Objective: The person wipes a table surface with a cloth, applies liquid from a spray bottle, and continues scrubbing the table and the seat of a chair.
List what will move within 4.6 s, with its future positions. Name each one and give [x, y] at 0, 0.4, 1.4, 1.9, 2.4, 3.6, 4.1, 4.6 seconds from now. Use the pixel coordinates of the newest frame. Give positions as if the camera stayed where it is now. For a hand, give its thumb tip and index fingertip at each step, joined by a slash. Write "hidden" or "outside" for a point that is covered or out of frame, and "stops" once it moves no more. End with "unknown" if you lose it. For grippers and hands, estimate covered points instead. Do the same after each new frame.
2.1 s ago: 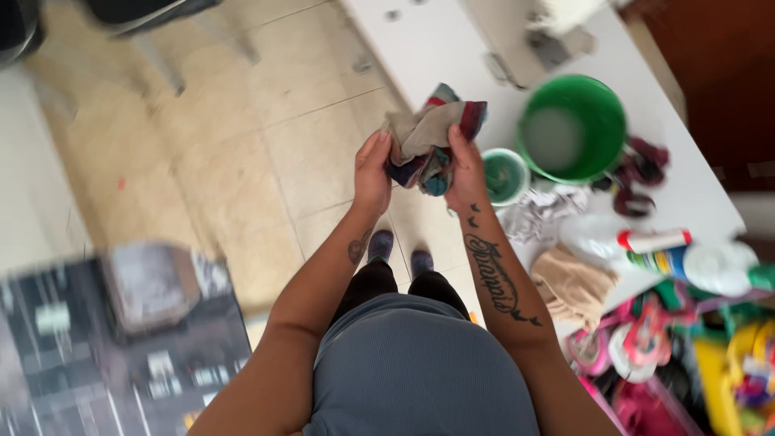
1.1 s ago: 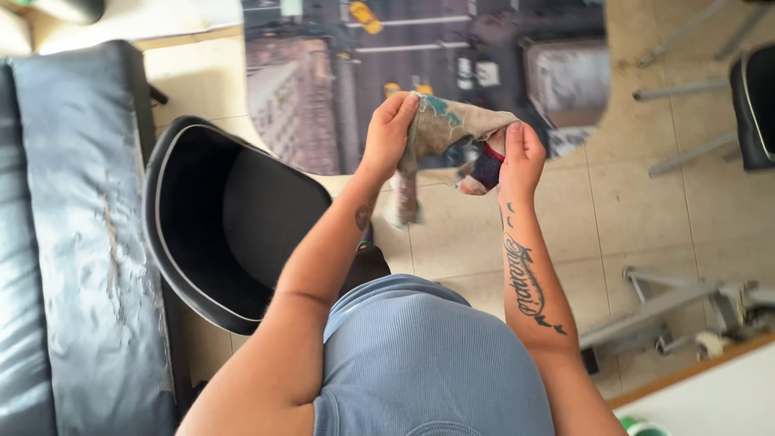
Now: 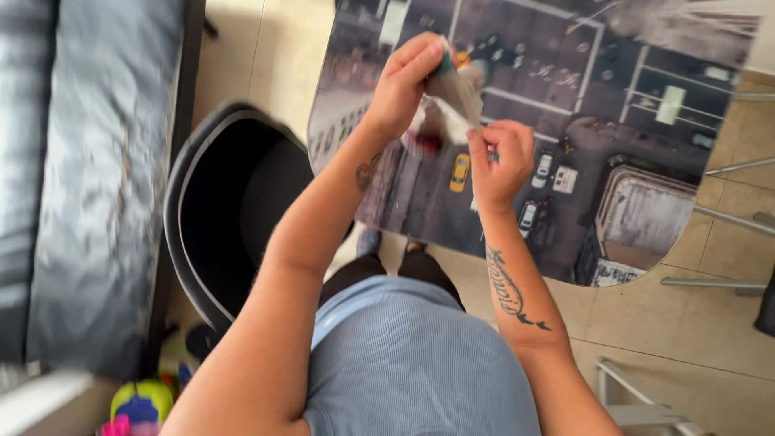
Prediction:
teal, beige and red cleaning rag: [448, 103] [404, 111] [445, 192] [504, 117] [340, 169] [377, 160] stops
left hand: [434, 49]/[447, 59] [368, 157]/[356, 140] [382, 164]/[379, 156] [348, 176]/[339, 165] [297, 154]/[289, 147] [331, 142]/[315, 146] [323, 147]/[314, 146] [322, 146]/[314, 146]
right hand: [471, 133]/[483, 140] [410, 129]/[423, 100] [433, 222]/[439, 193] [471, 109]/[492, 90] [324, 213]/[315, 188] [374, 178]/[365, 155] [370, 173]/[361, 150] [370, 173]/[361, 150]

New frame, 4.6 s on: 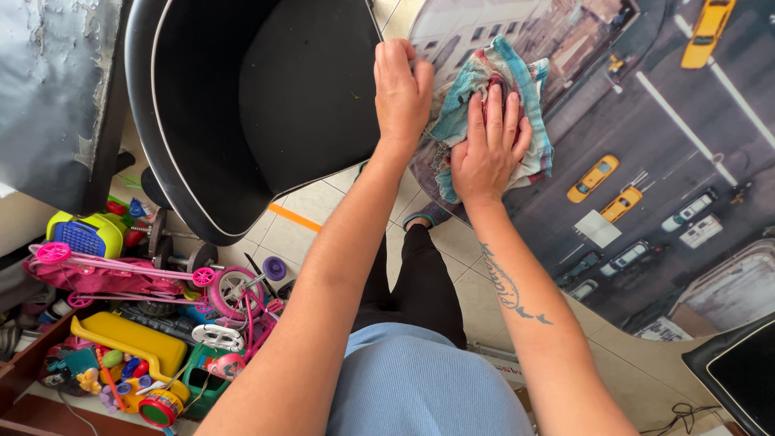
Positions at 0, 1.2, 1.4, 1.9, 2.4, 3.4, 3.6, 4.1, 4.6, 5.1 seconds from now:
teal, beige and red cleaning rag: [492, 114] [536, 106] [656, 176] [650, 284] [454, 107] [670, 287] [689, 284] [740, 177] outside [618, 47]
left hand: [421, 59]/[411, 54] [503, 138]/[507, 133] [574, 213]/[586, 206] [559, 266]/[577, 264] [416, 162]/[413, 142] [678, 347]/[709, 339] [688, 340]/[722, 333] [709, 201]/[768, 169] [487, 29]/outside [613, 119]/[609, 55]
right hand: [472, 135]/[478, 94] [494, 137]/[523, 99] [632, 174]/[684, 156] [617, 263]/[654, 273] [415, 127]/[457, 104] [634, 315]/[649, 304] [654, 311]/[667, 302] [686, 161]/[730, 152] [436, 11]/outside [571, 103]/[601, 61]

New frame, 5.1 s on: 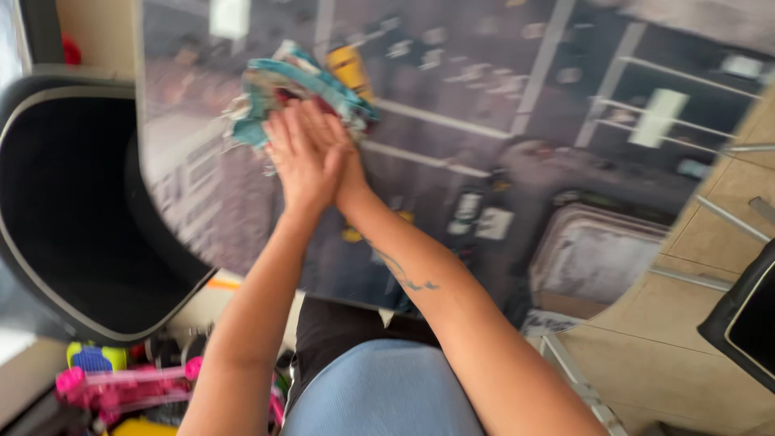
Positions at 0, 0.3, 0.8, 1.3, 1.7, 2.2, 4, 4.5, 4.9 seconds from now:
teal, beige and red cleaning rag: [300, 99] [610, 88] [700, 135] outside outside outside outside outside [510, 3]
left hand: [344, 149]/[292, 108] [618, 159]/[626, 90] [701, 211]/[723, 160] outside outside outside outside [300, 40]/outside [538, 84]/[504, 20]
right hand: [298, 150]/[292, 115] [562, 125]/[595, 98] [642, 173]/[673, 161] [478, 3]/outside outside outside outside [250, 50]/[228, 5] [480, 67]/[490, 28]

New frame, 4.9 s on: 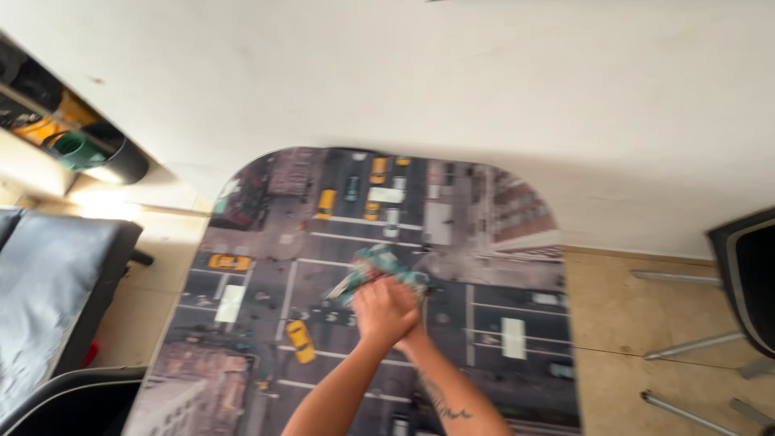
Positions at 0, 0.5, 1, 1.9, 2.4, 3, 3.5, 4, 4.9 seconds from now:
teal, beige and red cleaning rag: [381, 276] [555, 334] [463, 344] [204, 393] [457, 309] [504, 383] [274, 243] [188, 332] [222, 257]
left hand: [411, 314]/[382, 284] [579, 407]/[573, 350] [472, 386]/[453, 336] [246, 409]/[202, 400] [493, 361]/[462, 325] outside/[496, 395] [277, 271]/[264, 252] [211, 347]/[177, 348] [225, 246]/[221, 252]
right hand: [374, 310]/[375, 288] [559, 360]/[566, 356] [436, 327]/[441, 324] [208, 423]/[210, 415] [447, 338]/[458, 326] outside/[510, 398] [251, 265]/[271, 253] [191, 364]/[191, 358] [215, 271]/[215, 273]

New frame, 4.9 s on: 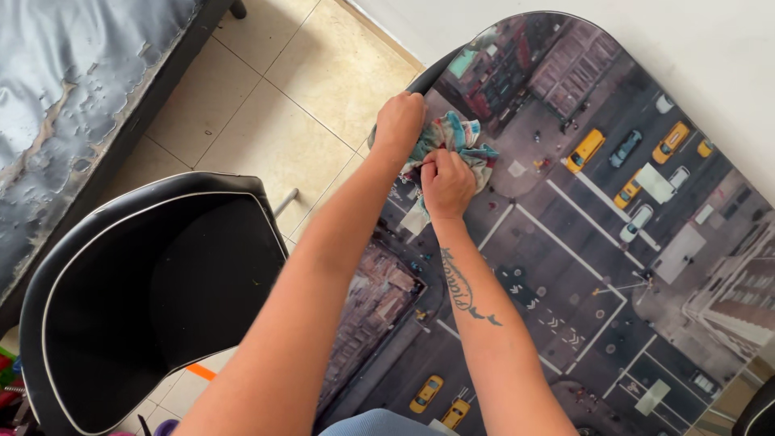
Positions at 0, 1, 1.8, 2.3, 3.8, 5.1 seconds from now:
teal, beige and red cleaning rag: [451, 148] [455, 142] [456, 136] [460, 105] [652, 404] [339, 364]
left hand: [426, 108]/[417, 112] [418, 103]/[414, 109] [419, 103]/[413, 109] [398, 110]/[401, 106] outside/[653, 422] [346, 426]/[333, 398]
right hand: [433, 159]/[432, 162] [434, 148]/[431, 152] [433, 146]/[431, 150] [421, 99]/[425, 100] [645, 420]/[666, 424] [329, 407]/[337, 385]

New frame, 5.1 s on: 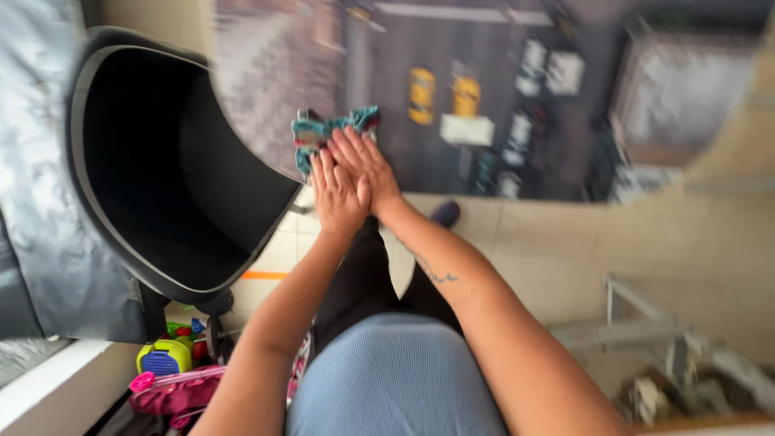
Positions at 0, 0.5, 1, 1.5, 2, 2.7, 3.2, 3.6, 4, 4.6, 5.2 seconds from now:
teal, beige and red cleaning rag: [333, 136] [622, 140] [582, 212] [537, 345] outside outside outside outside outside hidden hidden
clear spray bottle with red and white nozzle: hidden hidden hidden outside outside outside outside outside outside [378, 187] [453, 60]
left hand: [366, 178]/[342, 163] [631, 197]/[633, 156] [598, 254]/[609, 243] [566, 390]/[565, 382] outside outside outside outside outside [403, 232]/[384, 167] [439, 131]/[439, 40]
right hand: [341, 170]/[332, 143] [610, 161]/[650, 147] [585, 236]/[591, 228] [563, 396]/[571, 393] outside outside outside outside outside [355, 164]/[370, 158] [447, 12]/[471, 16]

